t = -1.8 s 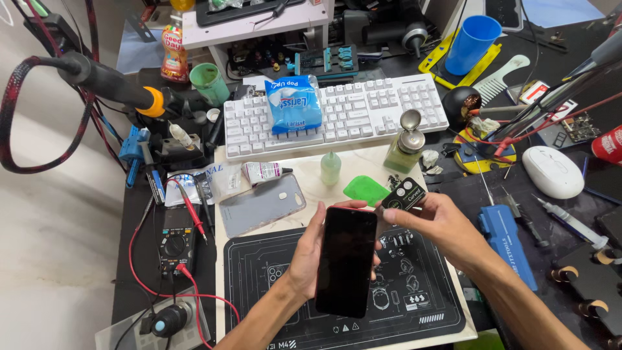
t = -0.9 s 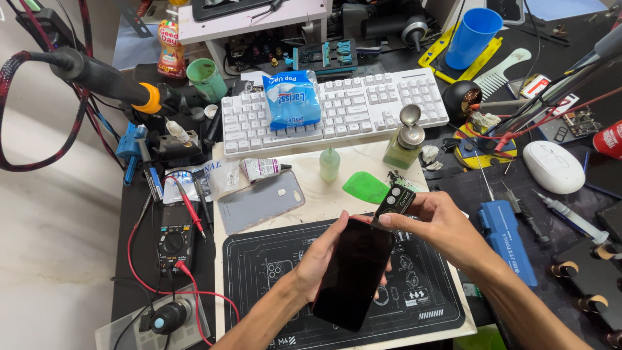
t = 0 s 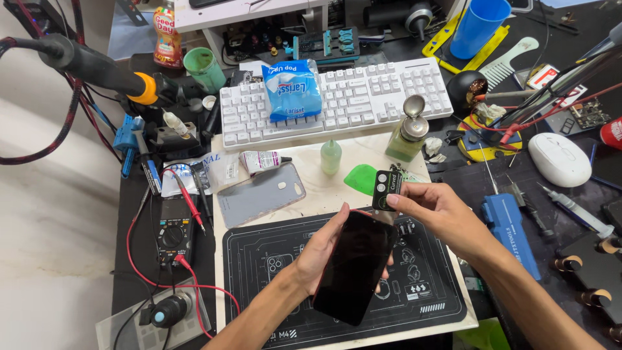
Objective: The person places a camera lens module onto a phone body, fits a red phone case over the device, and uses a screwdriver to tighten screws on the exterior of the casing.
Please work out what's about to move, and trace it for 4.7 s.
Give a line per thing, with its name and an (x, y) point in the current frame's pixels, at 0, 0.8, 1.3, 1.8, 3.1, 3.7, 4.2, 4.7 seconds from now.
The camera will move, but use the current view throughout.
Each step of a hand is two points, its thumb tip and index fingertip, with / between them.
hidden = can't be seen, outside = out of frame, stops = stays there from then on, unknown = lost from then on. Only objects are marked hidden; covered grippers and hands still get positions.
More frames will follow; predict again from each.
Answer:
red smartphone with exposed back: (355, 267) (354, 270) (355, 278) (354, 271) (352, 279) (354, 282) (358, 284) (359, 194)
black-handled metal pry blade: (386, 194) (377, 198) (371, 203) (370, 195) (369, 205) (363, 215) (361, 216) (417, 161)
left hand: (343, 204)/(389, 235) (345, 206)/(390, 242) (350, 212)/(392, 253) (345, 206)/(390, 246) (350, 209)/(389, 263) (354, 213)/(389, 262) (357, 213)/(396, 265) (276, 168)/(344, 173)
right hand: (391, 200)/(382, 213) (380, 211)/(381, 223) (375, 215)/(376, 228) (375, 205)/(375, 220) (374, 216)/(382, 225) (371, 225)/(371, 227) (370, 225)/(371, 231) (421, 166)/(411, 161)

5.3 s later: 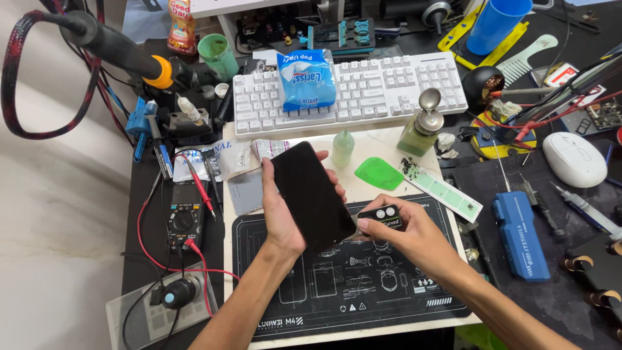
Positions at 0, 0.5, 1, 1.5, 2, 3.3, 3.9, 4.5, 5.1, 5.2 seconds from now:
red smartphone with exposed back: (312, 197) (315, 199) (318, 202) (318, 204) (321, 205) (336, 214) (338, 219) (326, 210) (337, 194) (346, 192)
black-handled metal pry blade: (377, 221) (378, 220) (380, 223) (383, 223) (381, 225) (386, 208) (384, 208) (359, 182) (353, 167) (355, 166)
left hand: (262, 158)/(323, 152) (266, 161)/(310, 139) (273, 165)/(317, 148) (270, 166)/(312, 146) (277, 164)/(321, 147) (296, 168)/(339, 160) (302, 171)/(346, 166) (274, 169)/(314, 149) (302, 177)/(317, 145) (340, 199)/(315, 140)
right hand: (362, 223)/(361, 226) (366, 223)/(371, 228) (364, 217)/(366, 228) (368, 215)/(371, 226) (362, 224)/(364, 231) (370, 204)/(368, 209) (368, 203)/(367, 210) (363, 210)/(364, 196) (352, 249)/(362, 201) (368, 247)/(369, 199)

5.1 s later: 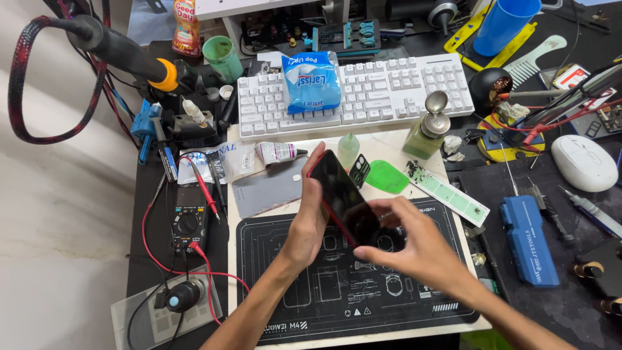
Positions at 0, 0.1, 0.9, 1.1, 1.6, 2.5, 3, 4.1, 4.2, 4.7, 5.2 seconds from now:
red smartphone with exposed back: (343, 198) (351, 197) (365, 205) (363, 209) (362, 209) (364, 211) (366, 214) (359, 214) (361, 215) (365, 214) (356, 211)
black-handled metal pry blade: (359, 172) (361, 170) (366, 168) (365, 168) (364, 166) (353, 161) (361, 166) (357, 171) (356, 174) (343, 170) (345, 168)
left hand: (308, 182)/(323, 149) (346, 204)/(321, 145) (368, 235)/(340, 154) (375, 246)/(353, 164) (374, 246)/(356, 170) (377, 249)/(358, 174) (373, 254)/(363, 172) (366, 246)/(358, 173) (369, 243)/(358, 172) (379, 245)/(352, 175) (367, 238)/(347, 168)
right hand: (357, 254)/(368, 206) (374, 252)/(375, 204) (389, 257)/(387, 196) (392, 256)/(390, 196) (391, 253)/(387, 195) (395, 258)/(389, 198) (392, 271)/(389, 203) (402, 257)/(385, 216) (401, 256)/(383, 220) (394, 262)/(372, 222) (383, 269)/(368, 216)

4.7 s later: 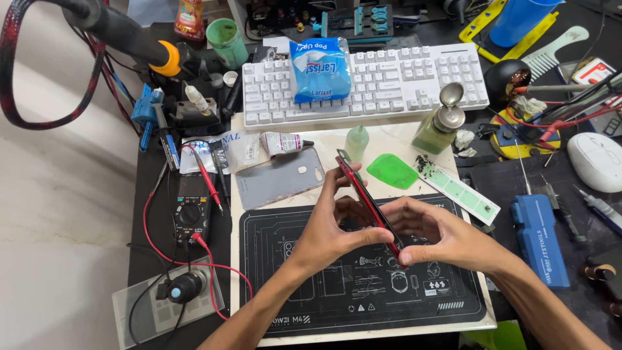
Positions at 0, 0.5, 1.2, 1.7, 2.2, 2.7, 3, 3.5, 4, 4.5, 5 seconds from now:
red smartphone with exposed back: (371, 210) (362, 207) (383, 204) (391, 201) (411, 188) (453, 162) (446, 168) (390, 202) (383, 197) (390, 202) (404, 207)
black-handled metal pry blade: (349, 164) (350, 162) (342, 160) (342, 191) (338, 186) (344, 187) (351, 184) hidden hidden hidden hidden
left hand: (386, 243)/(358, 170) (374, 236)/(353, 162) (366, 217)/(362, 177) (353, 196)/(358, 188) (333, 183)/(330, 169) (337, 186)/(334, 171) (337, 202)/(338, 192) (352, 217)/(373, 181) (347, 193)/(350, 198) (349, 202)/(350, 202) (348, 192)/(353, 199)
right hand: (400, 260)/(378, 217) (390, 268)/(374, 212) (403, 245)/(401, 214) (419, 229)/(407, 202) (436, 217)/(421, 198) (485, 191)/(473, 172) (476, 196)/(464, 175) (424, 226)/(396, 192) (414, 224)/(393, 196) (420, 224)/(401, 203) (435, 212)/(411, 200)

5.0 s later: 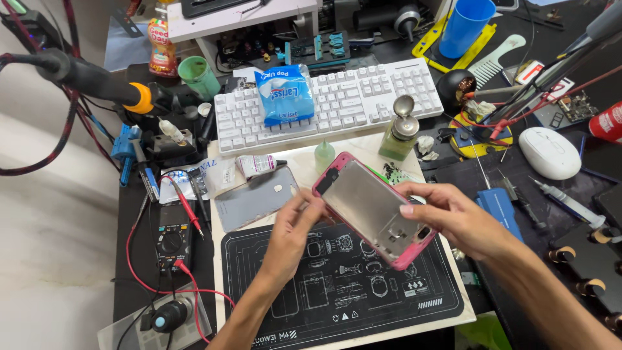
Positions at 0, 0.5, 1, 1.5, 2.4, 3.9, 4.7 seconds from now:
red smartphone with exposed back: (374, 210) (401, 281) (402, 218) (394, 207) (369, 211) (360, 207) (368, 213)
black precision screwdriver: (522, 201) (522, 201) (522, 201) (530, 201) (488, 169) (420, 200) (429, 204)
left hand: (321, 201)/(327, 207) (389, 293)/(377, 258) (395, 230)/(396, 219) (395, 209)/(407, 186) (380, 210)/(389, 203) (368, 204)/(384, 202) (387, 223)/(378, 193)
right hand: (402, 211)/(381, 203) (404, 269)/(402, 271) (526, 181)/(515, 167) (517, 203)/(524, 177) (466, 181)/(467, 172) (403, 206)/(405, 213) (408, 223)/(419, 208)

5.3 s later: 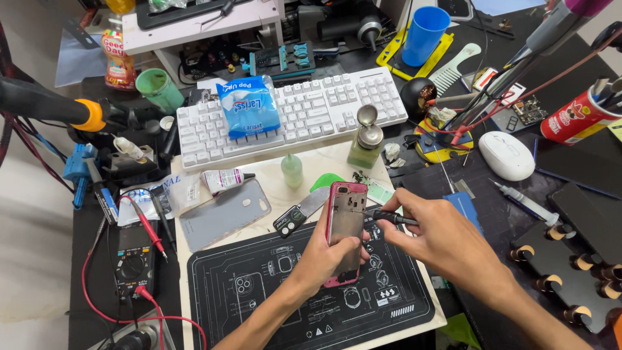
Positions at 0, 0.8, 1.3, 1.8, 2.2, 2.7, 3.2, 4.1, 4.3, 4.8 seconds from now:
red smartphone with exposed back: (345, 231) (347, 234) (351, 236) (357, 236) (353, 237) (354, 236) (342, 228) (318, 216) (302, 210) (301, 212)
black precision screwdriver: (391, 217) (391, 215) (384, 217) (391, 216) (394, 221) (395, 218) (393, 223) (389, 231) (367, 250) (344, 266)
left hand: (354, 241)/(345, 195) (356, 243)/(342, 193) (361, 247)/(350, 195) (362, 249)/(355, 197) (359, 253)/(353, 196) (357, 251)/(352, 197) (343, 240)/(352, 202) (323, 216)/(338, 201) (308, 207)/(326, 195) (306, 211)/(304, 189)
right hand: (377, 227)/(386, 205) (378, 224)/(387, 210) (388, 211)/(398, 219) (389, 215)/(407, 214) (382, 224)/(396, 202) (382, 231)/(387, 208) (407, 195)/(412, 191) (387, 246)/(385, 220) (362, 268)/(358, 241) (340, 280)/(338, 254)

